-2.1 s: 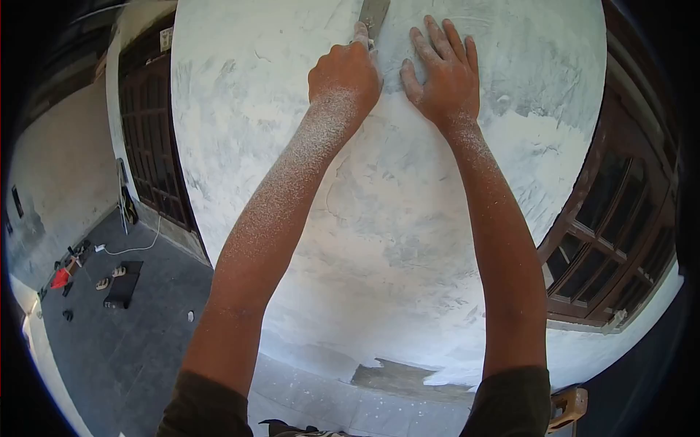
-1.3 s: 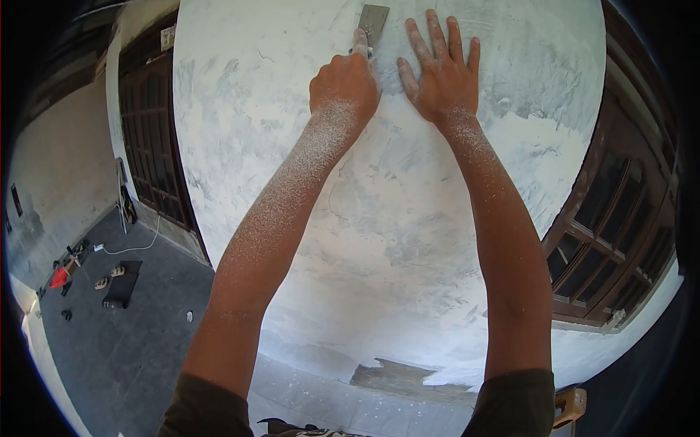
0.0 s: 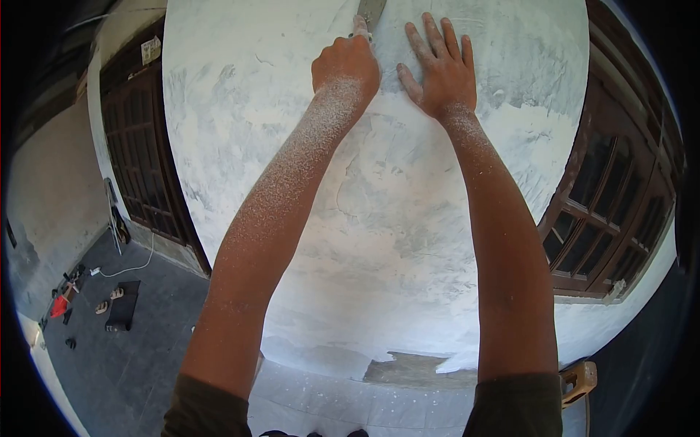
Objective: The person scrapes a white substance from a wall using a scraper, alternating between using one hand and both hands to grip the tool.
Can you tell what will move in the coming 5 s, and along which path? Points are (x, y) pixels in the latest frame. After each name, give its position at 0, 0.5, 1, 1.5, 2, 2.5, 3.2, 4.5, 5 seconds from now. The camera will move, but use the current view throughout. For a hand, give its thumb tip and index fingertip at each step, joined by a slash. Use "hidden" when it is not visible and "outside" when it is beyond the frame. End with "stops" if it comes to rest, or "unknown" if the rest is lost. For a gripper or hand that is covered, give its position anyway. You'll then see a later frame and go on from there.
metal scraper with dark handle: (369, 21) (374, 7) (373, 24) (368, 43) (364, 16) (367, 5) (366, 19) (366, 10) (362, 25)
left hand: (368, 47)/(354, 23) (366, 34)/(355, 19) (374, 52)/(358, 25) (366, 67)/(352, 42) (361, 45)/(352, 21) (361, 33)/(355, 36) (364, 58)/(353, 36) (362, 39)/(352, 6) (359, 60)/(347, 23)

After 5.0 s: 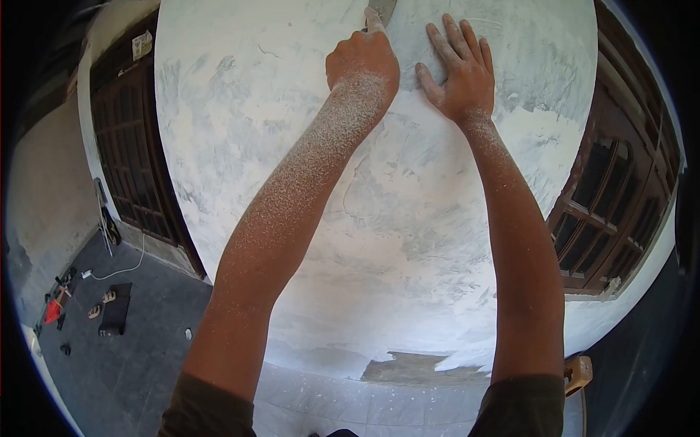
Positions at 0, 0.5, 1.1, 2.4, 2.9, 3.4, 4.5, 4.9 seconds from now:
metal scraper with dark handle: (378, 17) (378, 35) (380, 11) (382, 35) (379, 44) (378, 47) (374, 70) (372, 68)
left hand: (374, 55)/(362, 15) (376, 68)/(362, 29) (379, 49)/(364, 14) (380, 70)/(365, 33) (378, 82)/(361, 39) (378, 85)/(363, 48) (376, 107)/(359, 70) (371, 108)/(355, 65)

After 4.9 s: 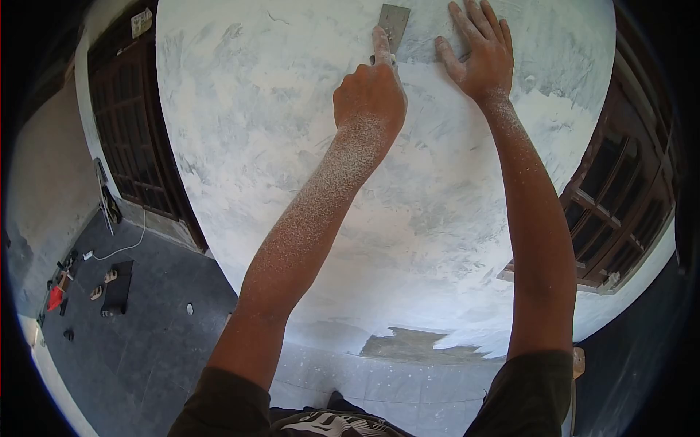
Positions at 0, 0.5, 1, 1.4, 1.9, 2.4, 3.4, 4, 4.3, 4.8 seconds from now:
metal scraper with dark handle: (389, 38) (390, 46) (385, 81) (379, 105) (358, 107) (357, 97) (360, 102) (363, 93) stops
left hand: (386, 78)/(371, 35) (393, 82)/(373, 43) (383, 126)/(360, 77) (333, 39)/(319, 0) unknown
right hand: (446, 40)/(459, 6) (415, 80)/(426, 49) (383, 89)/(370, 98) (380, 107)/(376, 113) (348, 123)/(377, 118) (339, 119)/(369, 98) (346, 123)/(358, 108) (351, 116)/(363, 101) (353, 112)/(366, 96) (353, 118)/(365, 104)

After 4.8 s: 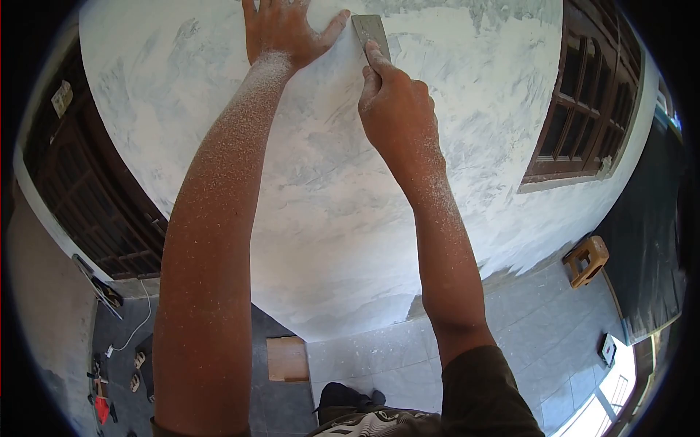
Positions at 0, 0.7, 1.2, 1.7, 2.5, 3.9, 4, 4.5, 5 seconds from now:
metal scraper with dark handle: (375, 51) (378, 48) (384, 55) (383, 40) (402, 34) (415, 34) (406, 28) (401, 27) (409, 39)
right hand: (373, 76)/(374, 61) (375, 73)/(376, 56) (381, 80)/(382, 63) (384, 69)/(383, 48) (413, 63)/(400, 37) (432, 61)/(412, 36) (422, 56)/(404, 30) (418, 57)/(400, 31) (422, 66)/(409, 43)

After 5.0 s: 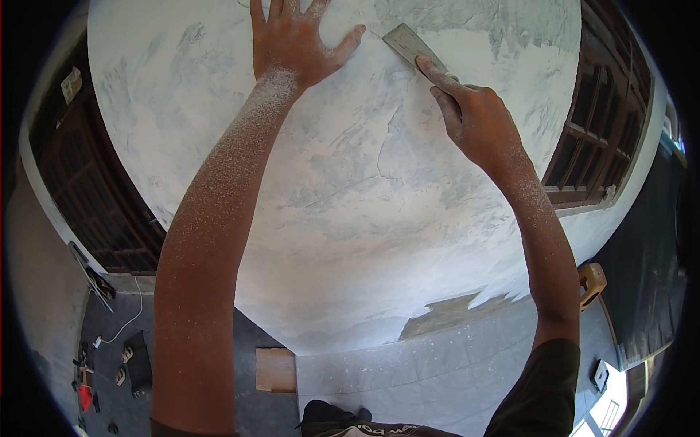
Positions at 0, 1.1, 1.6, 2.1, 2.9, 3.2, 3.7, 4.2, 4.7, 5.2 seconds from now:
metal scraper with dark handle: (424, 62) (407, 63) (396, 55) (393, 77) (375, 79) (372, 70) (371, 59) (372, 55) (368, 74) (373, 52)
right hand: (436, 92)/(424, 66) (414, 98)/(408, 68) (405, 89)/(400, 61) (391, 111)/(393, 85) (366, 113)/(375, 84) (362, 105)/(374, 78) (359, 94)/(371, 68) (360, 90)/(374, 66) (359, 105)/(369, 80) (364, 84)/(374, 60)

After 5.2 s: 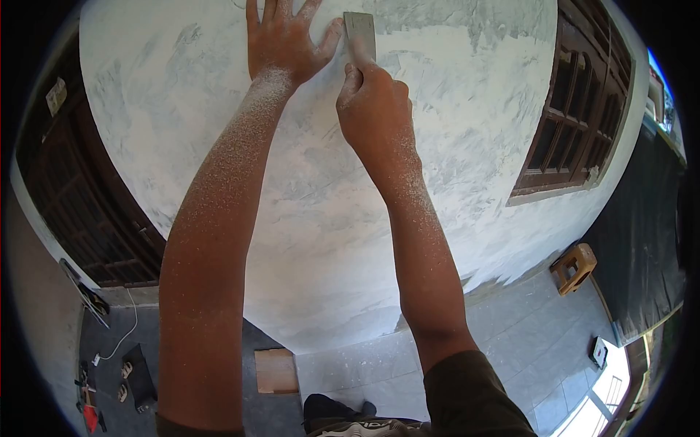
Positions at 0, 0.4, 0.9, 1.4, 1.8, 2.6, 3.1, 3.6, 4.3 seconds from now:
metal scraper with dark handle: (362, 49) (364, 56) (363, 68) (365, 44) (362, 53) (367, 67) (363, 37) (364, 60) (365, 58)
right hand: (355, 78)/(363, 56) (357, 86)/(365, 64) (354, 92)/(362, 67) (360, 77)/(368, 54) (355, 81)/(360, 62) (362, 91)/(366, 70) (360, 71)/(363, 51) (360, 86)/(366, 65) (361, 86)/(365, 65)

